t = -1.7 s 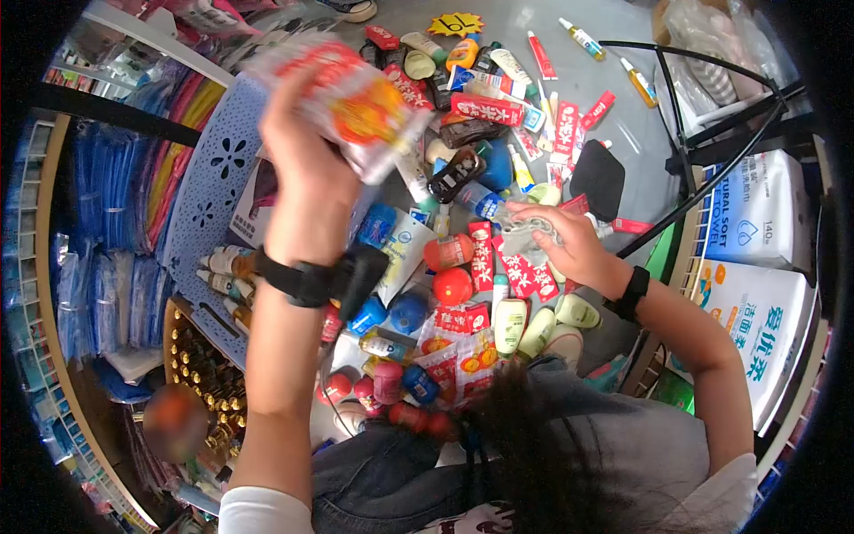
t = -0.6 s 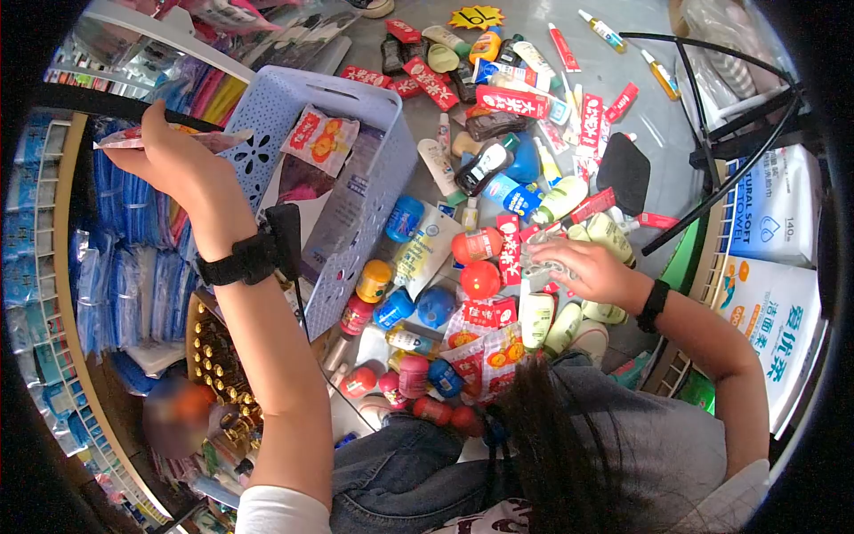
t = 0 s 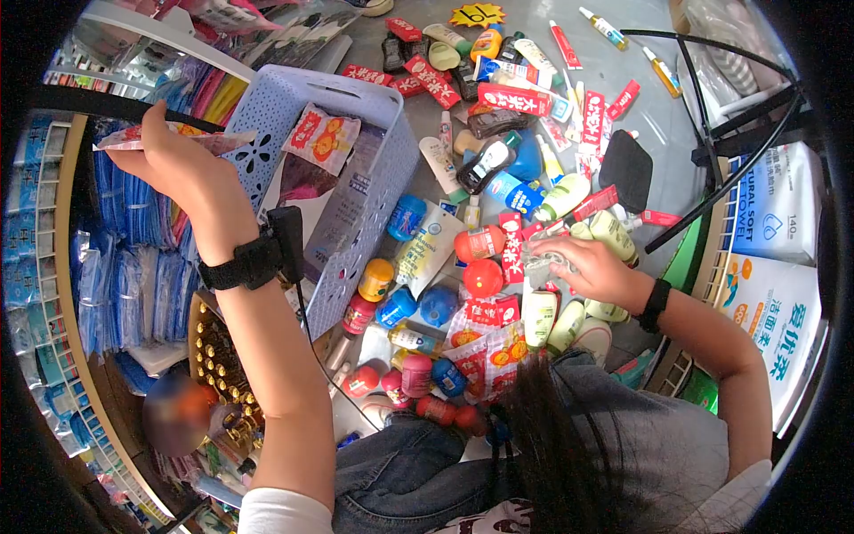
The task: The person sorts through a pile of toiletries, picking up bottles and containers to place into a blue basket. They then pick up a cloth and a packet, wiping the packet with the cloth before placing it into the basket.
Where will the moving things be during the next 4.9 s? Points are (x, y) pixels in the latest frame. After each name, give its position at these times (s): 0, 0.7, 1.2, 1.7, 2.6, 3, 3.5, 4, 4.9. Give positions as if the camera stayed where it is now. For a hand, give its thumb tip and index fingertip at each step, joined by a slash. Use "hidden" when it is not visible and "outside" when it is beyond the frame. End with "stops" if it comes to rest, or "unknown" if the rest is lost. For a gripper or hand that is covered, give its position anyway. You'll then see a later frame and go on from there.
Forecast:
red and white packet with orange print: (180, 139) (185, 133) (197, 131) (322, 137) (332, 137) (325, 134) stops
grey cloth: (547, 262) (543, 258) (532, 275) (510, 302) (501, 305) (497, 298) (496, 302) (527, 300) (542, 309)
left hand: (162, 103)/(127, 117) (168, 97)/(148, 106) (174, 100)/(173, 102) (257, 128)/(280, 131) (362, 158)/(330, 119) (350, 153)/(329, 118) (346, 146)/(328, 112) (333, 153)/(318, 122) (378, 202)/(369, 172)
right hand: (552, 268)/(538, 250) (552, 260)/(541, 242) (539, 274)/(529, 261) (510, 308)/(502, 293) (509, 310)/(494, 295) (504, 307)/(492, 291) (497, 313)/(482, 299) (529, 313)/(517, 300) (543, 316)/(537, 303)

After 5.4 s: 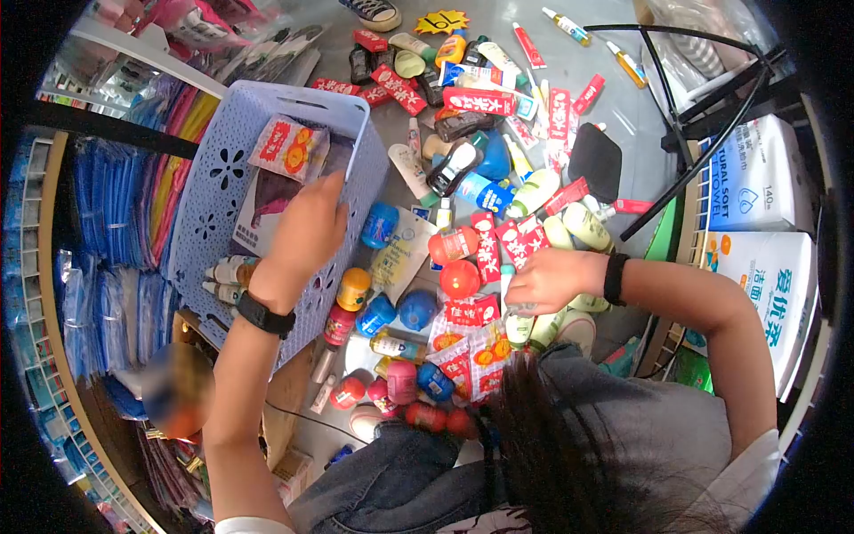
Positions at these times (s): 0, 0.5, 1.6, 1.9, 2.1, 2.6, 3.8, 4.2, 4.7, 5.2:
grey cloth: (520, 304) (521, 305) (528, 304) (513, 293) (499, 253) (500, 142) (466, 229) (434, 197) (380, 144) (402, 284)
dark bottle with green cap: (454, 167) (454, 167) (454, 167) (460, 162) (460, 160) (486, 185) (451, 163) (507, 201) (409, 213) (396, 207)
left hand: (342, 207)/(340, 175) (339, 216)/(308, 191) (463, 213)/(442, 195) (460, 186)/(435, 163) (462, 181)/(436, 164) (492, 211)/(476, 192) (454, 191)/(419, 153) (490, 244)/(465, 196) (428, 245)/(403, 223) (356, 197)/(406, 196)
right hand: (527, 311)/(519, 300) (528, 311)/(518, 300) (534, 310)/(527, 298) (522, 297)/(517, 285) (501, 256)/(499, 243) (503, 123)/(502, 123) (459, 174)/(423, 179) (477, 258)/(450, 224) (394, 155)/(395, 140) (407, 279)/(399, 274)

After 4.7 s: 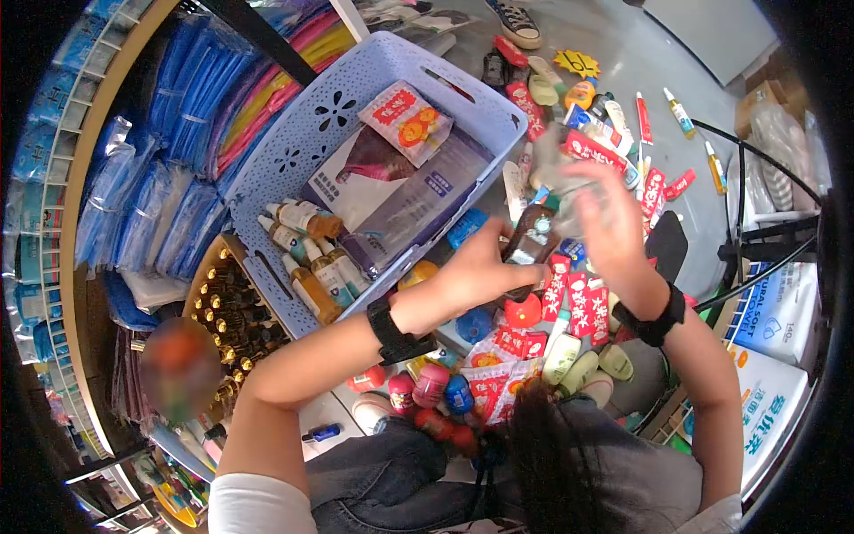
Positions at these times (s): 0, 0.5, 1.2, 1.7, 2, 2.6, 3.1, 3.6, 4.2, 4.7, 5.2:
grey cloth: (560, 174) (529, 306) (573, 291) (586, 285) (590, 265) (571, 285) (580, 263) (558, 192) (602, 216) (574, 193) (609, 286)
dark bottle with green cap: (531, 238) (529, 229) (391, 254) (393, 247) stops
white packet with yellow label: (477, 265) (477, 265) (477, 265) (477, 265) (477, 265) (491, 257) (490, 253) (542, 233) (533, 223) (556, 234) (526, 224)
left hand: (552, 277)/(522, 244) (508, 207)/(544, 224) (382, 275)/(374, 256) (358, 252)/(355, 242) (429, 328)/(416, 316) (480, 288)/(470, 263) (493, 272)/(478, 249) (531, 199)/(561, 212) (533, 221)/(558, 228) (545, 196)/(582, 213) (516, 182)/(552, 202)
right hand: (574, 191)/(571, 175) (536, 303)/(530, 296) (585, 270)/(570, 277) (596, 264)/(582, 268) (578, 266)/(582, 265) (570, 292)/(577, 283) (571, 272)/(577, 264) (554, 211)/(552, 183) (624, 216)/(617, 203) (580, 205)/(581, 181) (613, 282)/(594, 272)

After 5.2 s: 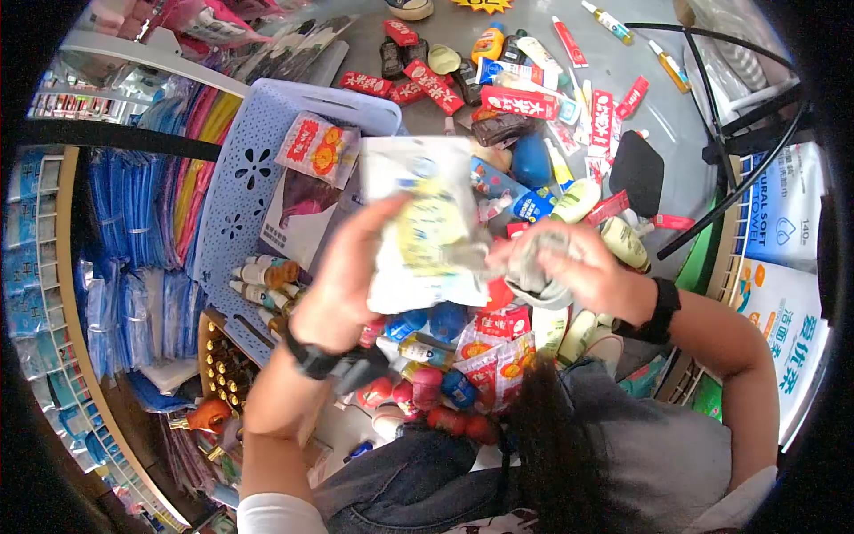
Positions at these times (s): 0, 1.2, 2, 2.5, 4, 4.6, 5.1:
grey cloth: (534, 264) (525, 227) (558, 136) (582, 108) (503, 122) (571, 119) (536, 138)
white packet with yellow label: (423, 224) (317, 142) stops
white lotion bottle with teal label: (547, 100) (547, 100) (547, 100) (547, 100) (536, 194) (566, 158) (569, 65)
left hand: (387, 190)/(442, 190) (301, 164)/(304, 153) (456, 290)/(453, 248) (523, 220)/(509, 198) (500, 159)/(512, 153) (542, 142)/(551, 136) (515, 99)/(459, 92)
right hand: (537, 259)/(510, 254) (533, 212)/(513, 208) (553, 149)/(562, 141) (584, 123)/(587, 105) (510, 155)/(500, 135) (589, 100)/(570, 88) (546, 114)/(516, 112)

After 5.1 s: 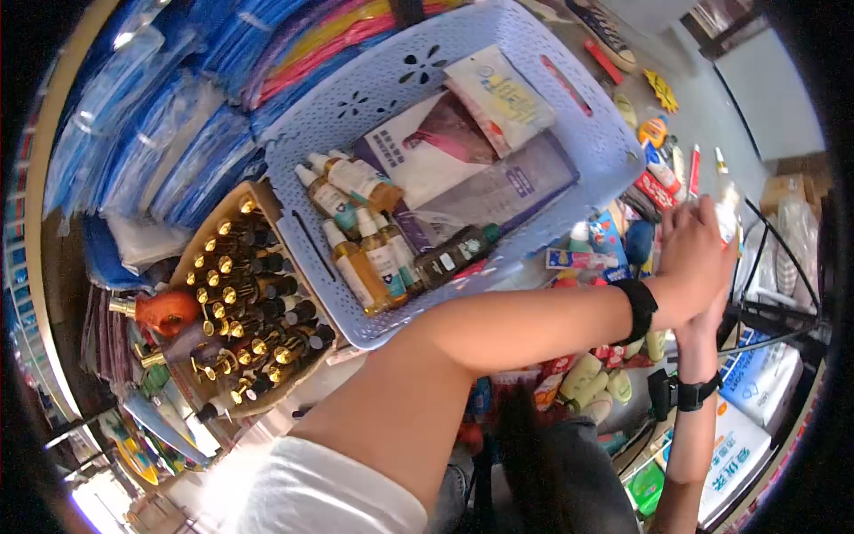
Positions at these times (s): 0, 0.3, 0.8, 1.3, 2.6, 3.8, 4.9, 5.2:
grey cloth: (702, 257) (693, 258) (676, 260) (682, 363) (639, 351) (626, 359) (620, 362) (614, 358)
white lotion bottle with teal label: (727, 220) (744, 195) (617, 108) (534, 205) (400, 103) (328, 214) (383, 204) (506, 193)
left hand: (728, 240)/(706, 205) (726, 241)/(716, 193) (656, 131)/(604, 83) (549, 189)/(542, 173) (436, 77)/(422, 80) (331, 178)/(315, 176) (353, 229)/(364, 187) (479, 193)/(489, 167)
right hand: (726, 256)/(702, 232) (705, 242)/(672, 223) (699, 210)/(680, 217) (704, 338)/(694, 330) (659, 329)/(653, 317) (647, 334)/(639, 324) (637, 339)/(630, 327) (631, 336)/(627, 322)

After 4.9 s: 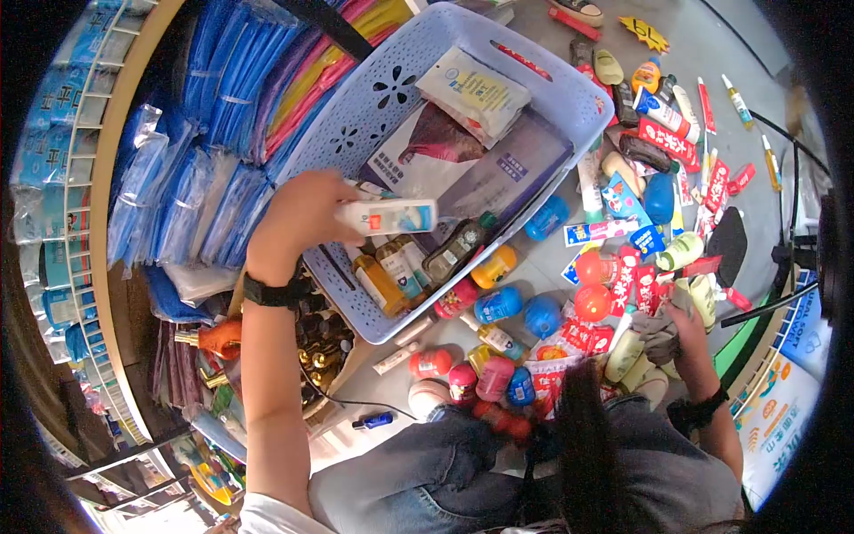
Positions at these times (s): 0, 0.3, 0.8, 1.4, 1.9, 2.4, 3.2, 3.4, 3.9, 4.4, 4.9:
white lotion bottle with teal label: (390, 218) (504, 181) (497, 147) stops
amber spray bottle with white label: hidden hidden (376, 204) (401, 161) stops
amber spray bottle with teal label: hidden hidden (384, 198) (435, 128) stops
pale yellow spray bottle: (352, 223) (352, 223) (352, 223) (351, 222) (359, 226) (338, 178) (334, 187) stops
orange-amber spray bottle: (379, 284) (379, 284) (379, 284) (379, 284) (379, 284) (379, 284) (382, 284) (385, 285) (324, 216) (323, 225) (351, 233)
left hand: (350, 242)/(354, 206) (450, 186)/(456, 161) (378, 184)/(350, 203) (356, 195)/(330, 199) (374, 200)/(349, 178) (322, 167)/(307, 157) (353, 269)/(353, 240) (351, 280)/(347, 249) (303, 224)/(281, 209) (293, 236)/(274, 216) (332, 222)/(319, 213)

